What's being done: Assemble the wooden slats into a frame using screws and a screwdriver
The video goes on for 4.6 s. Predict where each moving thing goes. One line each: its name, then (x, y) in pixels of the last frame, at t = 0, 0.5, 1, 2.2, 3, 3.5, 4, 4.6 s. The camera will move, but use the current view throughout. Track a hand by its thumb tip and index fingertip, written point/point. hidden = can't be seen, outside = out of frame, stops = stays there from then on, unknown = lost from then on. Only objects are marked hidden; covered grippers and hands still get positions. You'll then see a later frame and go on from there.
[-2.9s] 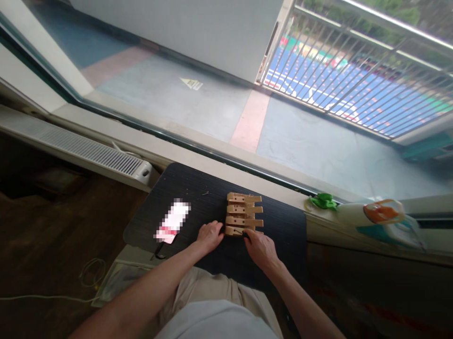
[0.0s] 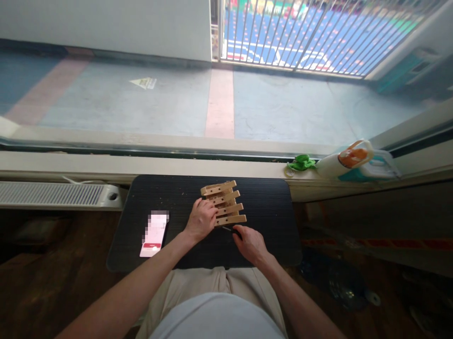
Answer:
small black-handled screwdriver: (233, 231) (230, 229) (227, 224) (220, 224) (223, 222) (222, 225) (220, 227) (226, 225)
left hand: (215, 215)/(219, 216) (204, 228)/(207, 220) (211, 230)/(208, 225) (212, 225)/(211, 226) (213, 224)/(211, 226) (212, 227)/(210, 227) (205, 233)/(203, 225) (213, 232)/(216, 223)
right hand: (235, 234)/(233, 230) (231, 233)/(229, 229) (230, 228)/(230, 230) (223, 224)/(224, 224) (228, 220)/(226, 223) (225, 226)/(228, 228) (220, 229)/(223, 230) (228, 227)/(230, 229)

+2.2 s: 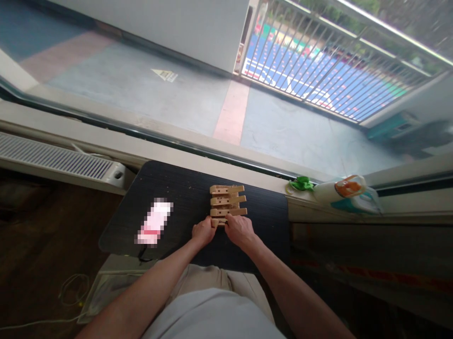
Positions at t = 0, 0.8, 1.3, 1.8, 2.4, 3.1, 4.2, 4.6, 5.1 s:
small black-handled screwdriver: (226, 222) (230, 221) (228, 224) (225, 225) (231, 225) (236, 228) (232, 224) hidden hidden
left hand: (215, 223)/(212, 224) (215, 223)/(212, 224) (214, 225)/(211, 224) (208, 230)/(207, 221) (218, 229)/(222, 222) (222, 224)/(225, 222) stops
right hand: (229, 222)/(229, 224) (236, 220)/(232, 222) (230, 225)/(232, 228) (226, 227)/(227, 229) (233, 226)/(234, 229) (238, 231)/(238, 233) (233, 228)/(232, 228) (231, 222)/(228, 225) (233, 220)/(230, 222)

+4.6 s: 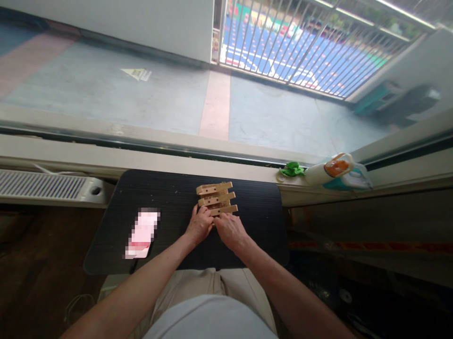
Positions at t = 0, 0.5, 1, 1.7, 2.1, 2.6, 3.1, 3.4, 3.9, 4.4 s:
left hand: (213, 223)/(214, 223) (214, 222)/(215, 223) (214, 222)/(215, 222) (183, 232)/(187, 216) (144, 259)/(145, 238) (194, 227)/(197, 222) (148, 238)/(149, 221) (145, 243)/(147, 223) (139, 242)/(142, 222) unknown

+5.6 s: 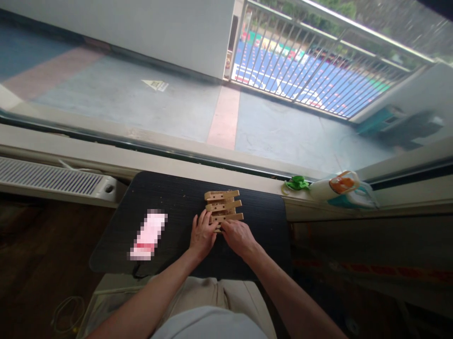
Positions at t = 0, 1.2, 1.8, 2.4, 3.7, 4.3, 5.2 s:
right hand: (224, 230)/(223, 232) (225, 230)/(223, 232) (224, 227)/(221, 227) (232, 223)/(232, 226) (222, 227)/(218, 229) (221, 227)/(220, 230) (224, 230)/(222, 234)

